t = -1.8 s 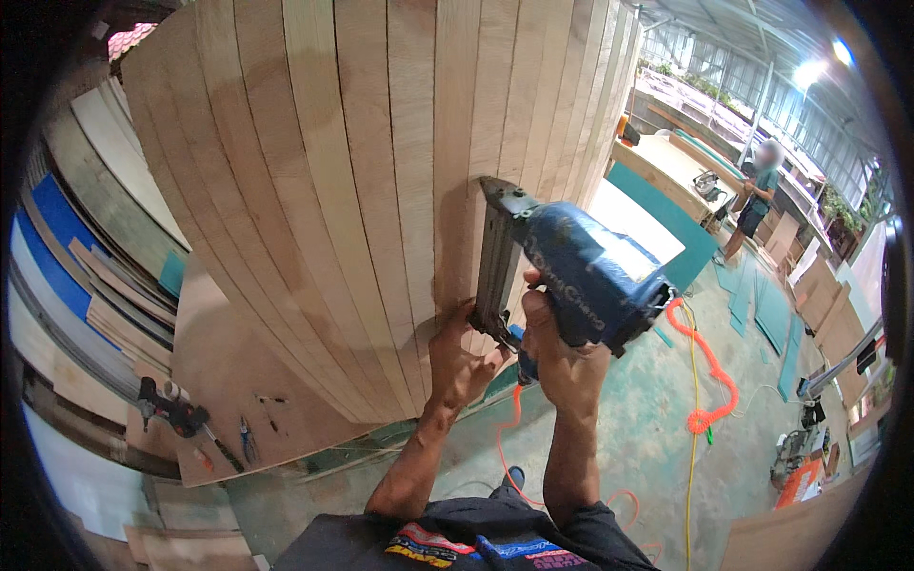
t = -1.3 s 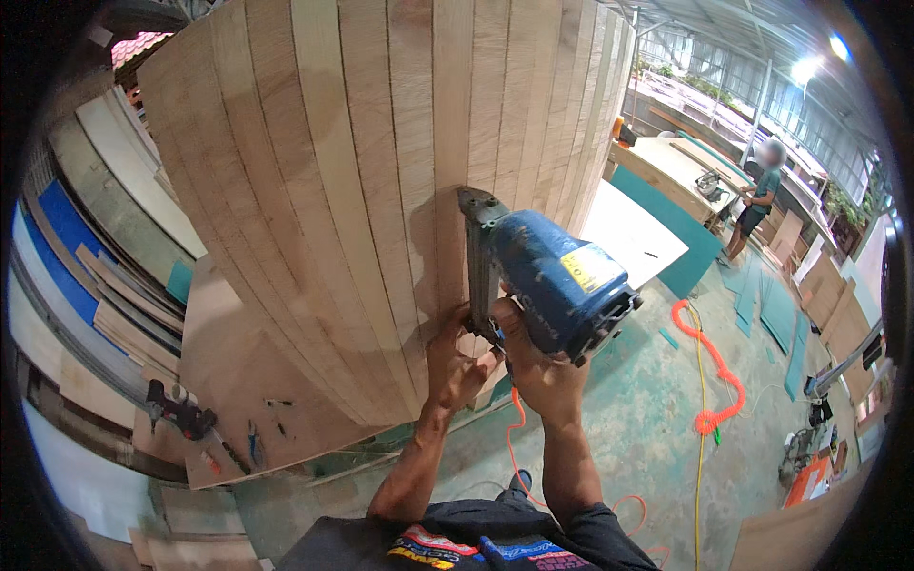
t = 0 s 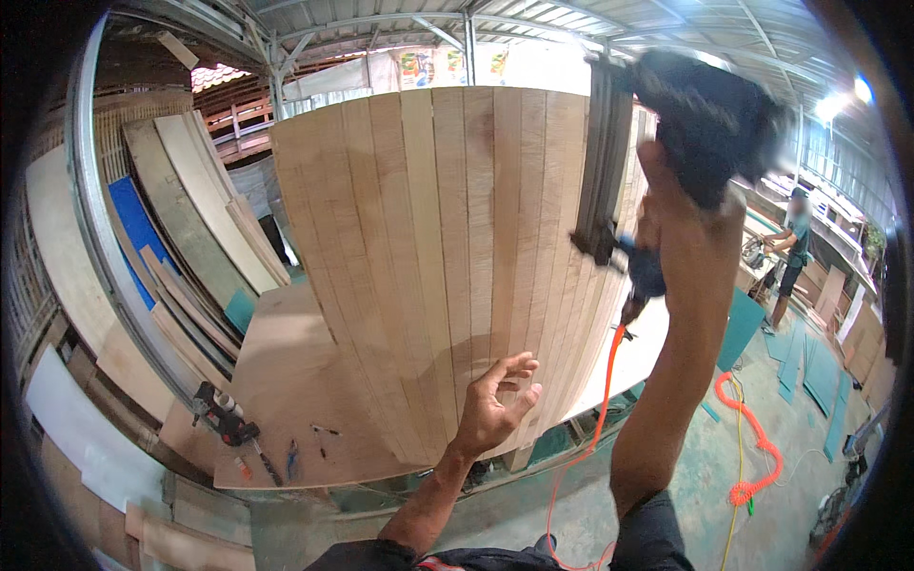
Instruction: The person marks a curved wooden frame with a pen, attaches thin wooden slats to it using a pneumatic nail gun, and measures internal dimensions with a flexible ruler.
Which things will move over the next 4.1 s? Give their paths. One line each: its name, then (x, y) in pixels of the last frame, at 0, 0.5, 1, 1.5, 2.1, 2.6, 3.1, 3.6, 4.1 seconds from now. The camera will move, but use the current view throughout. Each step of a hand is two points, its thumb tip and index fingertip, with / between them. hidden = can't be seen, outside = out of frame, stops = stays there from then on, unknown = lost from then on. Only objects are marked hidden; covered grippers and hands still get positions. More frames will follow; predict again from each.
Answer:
blue pneumatic nail gun: (668, 150) (666, 140) (698, 381) (781, 433) (848, 473) hidden hidden hidden hidden
left hand: (536, 388)/(526, 355) (504, 397)/(506, 379) (603, 456)/(569, 380) (718, 438)/(702, 418) (774, 433)/(772, 430) (803, 462)/(802, 460) (774, 464)/(768, 461) (809, 488)/(804, 486) unknown
right hand: (641, 153)/(650, 182) (624, 138)/(629, 167) (713, 391)/(695, 379) (791, 426)/(781, 422) unknown

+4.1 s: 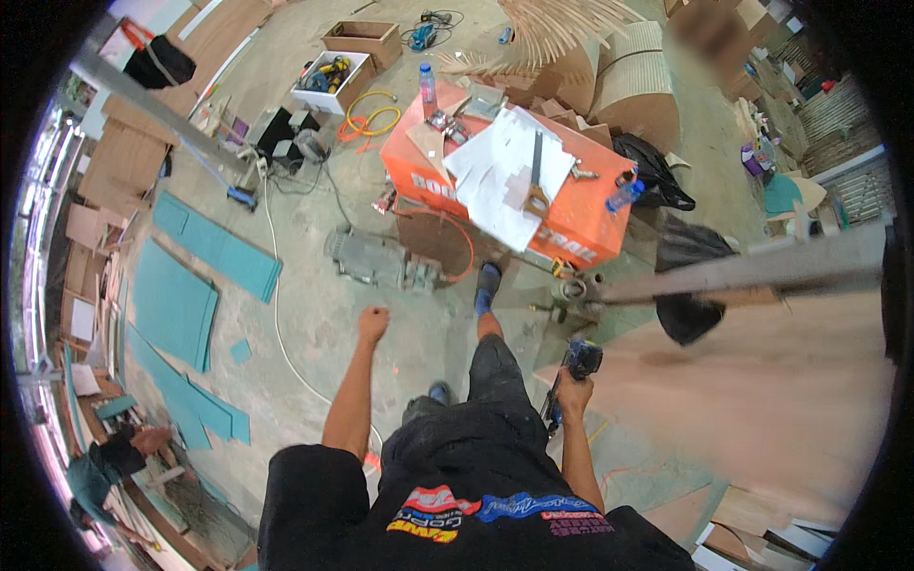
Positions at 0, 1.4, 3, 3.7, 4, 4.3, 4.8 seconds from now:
blue pneumatic nail gun: (577, 364) (552, 294) (565, 314) (496, 548) outside outside outside
silver strip of nails: hidden hidden (528, 245) (541, 476) outside outside hidden
left hand: (391, 308)/(389, 314) (487, 120)/(487, 119) (530, 238)/(527, 242) (546, 475)/(542, 471) outside outside outside
right hand: (565, 370)/(564, 377) (536, 300)/(543, 304) (552, 308)/(559, 314) (498, 539)/(504, 540) outside outside outside

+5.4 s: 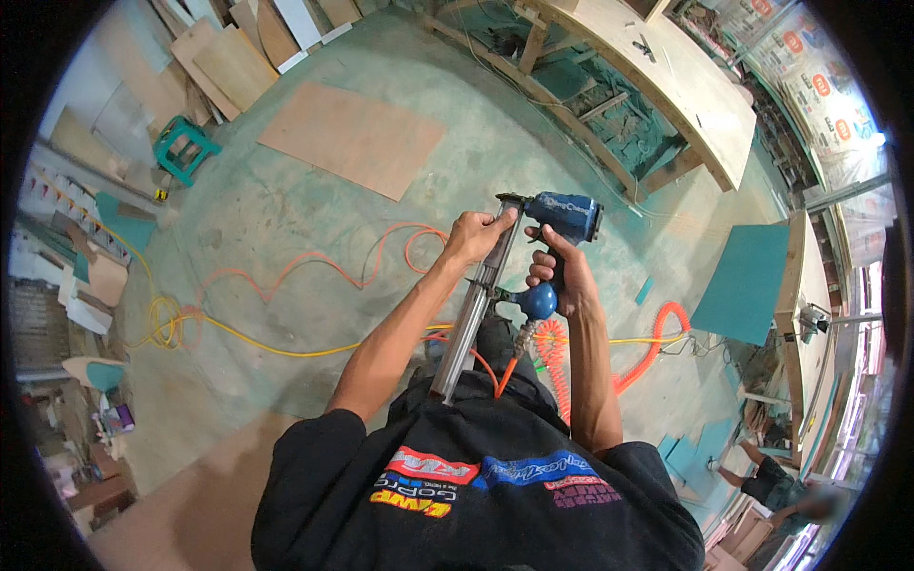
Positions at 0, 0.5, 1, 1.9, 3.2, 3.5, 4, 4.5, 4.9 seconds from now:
blue pneumatic nail gun: (543, 243) (540, 151) (536, 92) outside outside stops
left hand: (514, 213)/(491, 245) (392, 169)/(406, 187) (407, 109)/(431, 118) outside outside outside outside outside outside
right hand: (550, 226)/(533, 234) (556, 135)/(543, 139) (542, 72)/(531, 77) outside outside outside outside stops

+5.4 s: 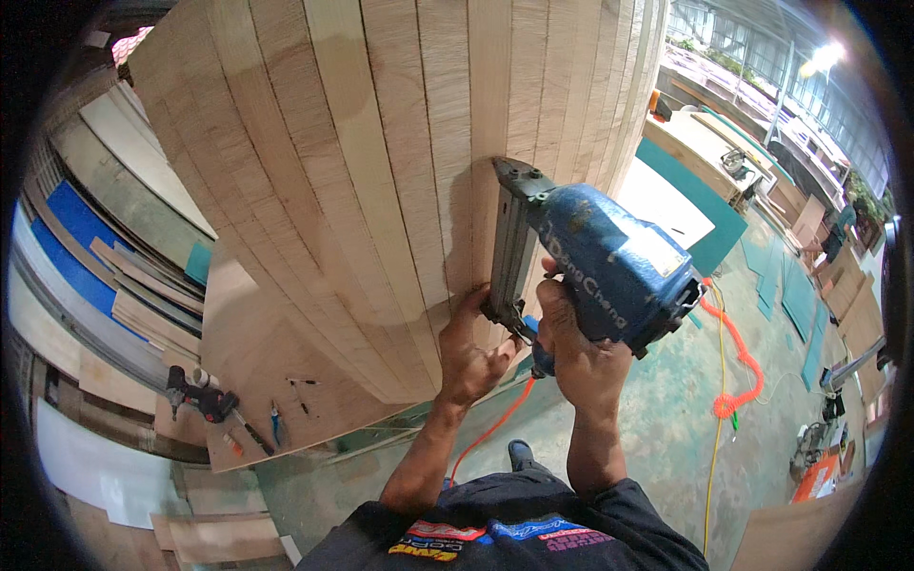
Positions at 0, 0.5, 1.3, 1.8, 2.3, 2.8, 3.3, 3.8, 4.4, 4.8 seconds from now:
blue pneumatic nail gun: (583, 266) (588, 269) (589, 257) (587, 261) (575, 263) (590, 265) (567, 263) (532, 299) (486, 317) (474, 324)
left hand: (518, 337)/(492, 288) (524, 337)/(498, 288) (524, 335)/(496, 286) (531, 335)/(509, 287) (514, 337)/(486, 294) (528, 338)/(507, 294) (520, 339)/(495, 293) (481, 358)/(462, 319) (468, 363)/(447, 323) (446, 370)/(418, 332)
right hand: (547, 292)/(551, 269) (548, 295)/(550, 280) (555, 287)/(556, 262) (545, 297)/(551, 268) (535, 295)/(539, 266) (553, 296)/(554, 273) (526, 305)/(534, 277) (475, 333)/(481, 314) (426, 360)/(439, 344) (418, 372)/(428, 357)

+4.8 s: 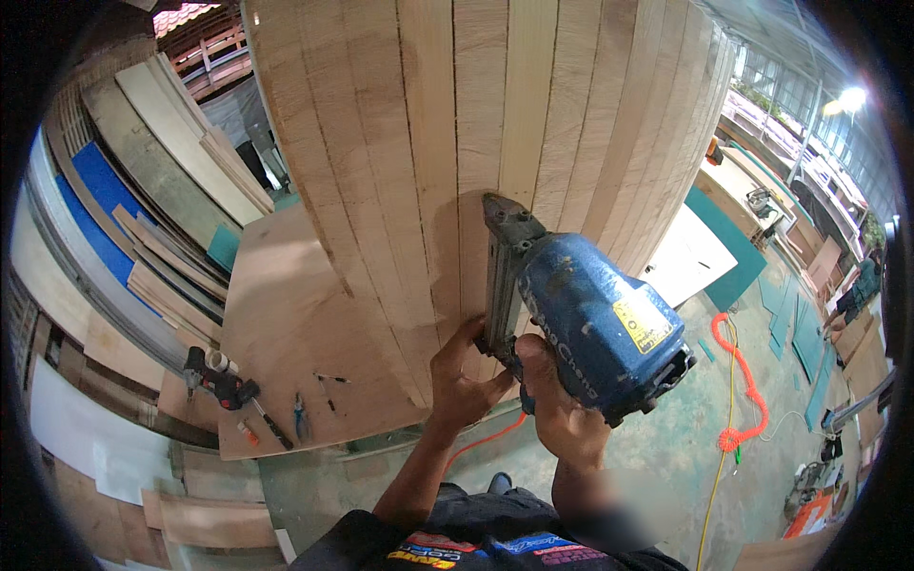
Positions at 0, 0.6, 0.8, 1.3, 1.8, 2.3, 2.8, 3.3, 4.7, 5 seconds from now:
blue pneumatic nail gun: (568, 311) (596, 319) (599, 323) (600, 325) (575, 321) (575, 317) (581, 319) (556, 313) (567, 331) (600, 444)
left hand: (520, 363)/(496, 320) (524, 370)/(515, 320) (526, 370)/(517, 319) (526, 370)/(519, 317) (515, 369)/(502, 319) (506, 370)/(495, 320) (509, 370)/(498, 316) (501, 366)/(486, 315) (480, 371)/(476, 322) (403, 325)/(382, 282)
right hand: (525, 352)/(533, 337) (531, 332)/(553, 314) (533, 330)/(545, 326) (527, 333)/(542, 321) (503, 340)/(524, 318) (506, 330)/(523, 317) (499, 333)/(522, 321) (478, 329)/(495, 315) (500, 342)/(521, 330) (587, 440)/(587, 443)

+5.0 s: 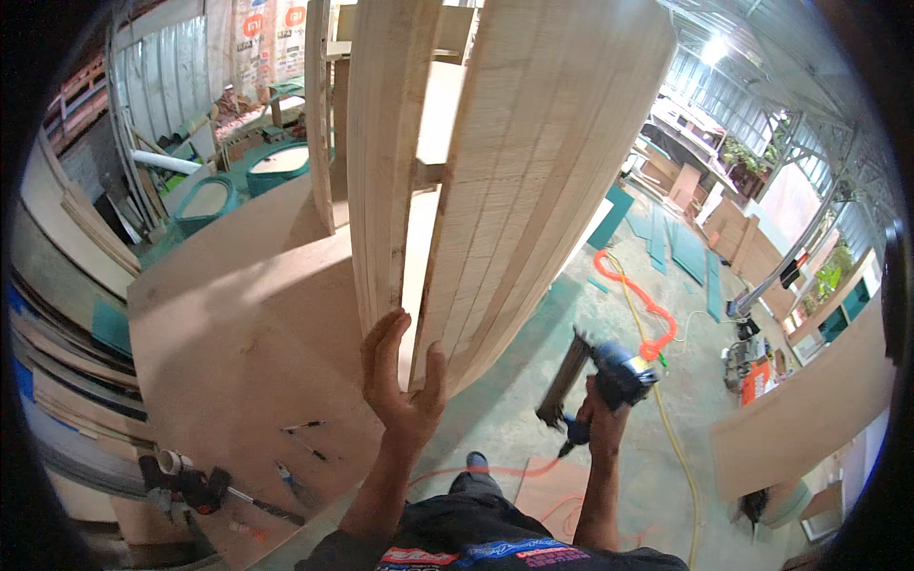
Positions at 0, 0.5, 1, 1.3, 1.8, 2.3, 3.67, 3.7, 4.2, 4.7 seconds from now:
blue pneumatic nail gun: (603, 380) (553, 475) (557, 476) (549, 478) (536, 482) (528, 488) (574, 539) (576, 537) (593, 494) (609, 439)
left hand: (438, 346)/(405, 311) (469, 363)/(457, 344) (469, 386)/(457, 370) (463, 386)/(457, 368) (458, 380)/(452, 365) (456, 351)/(445, 337) (401, 330)/(363, 307) (397, 324)/(358, 297) (362, 334)/(328, 331) (350, 349)/(314, 371)
right hand: (593, 381)/(591, 384) (542, 482)/(545, 485) (529, 490)/(546, 487) (528, 490)/(544, 487) (529, 493)/(546, 490) (528, 496)/(544, 491) (555, 491)/(565, 484) (556, 491)/(566, 484) (586, 503)/(592, 502) (599, 444)/(599, 446)

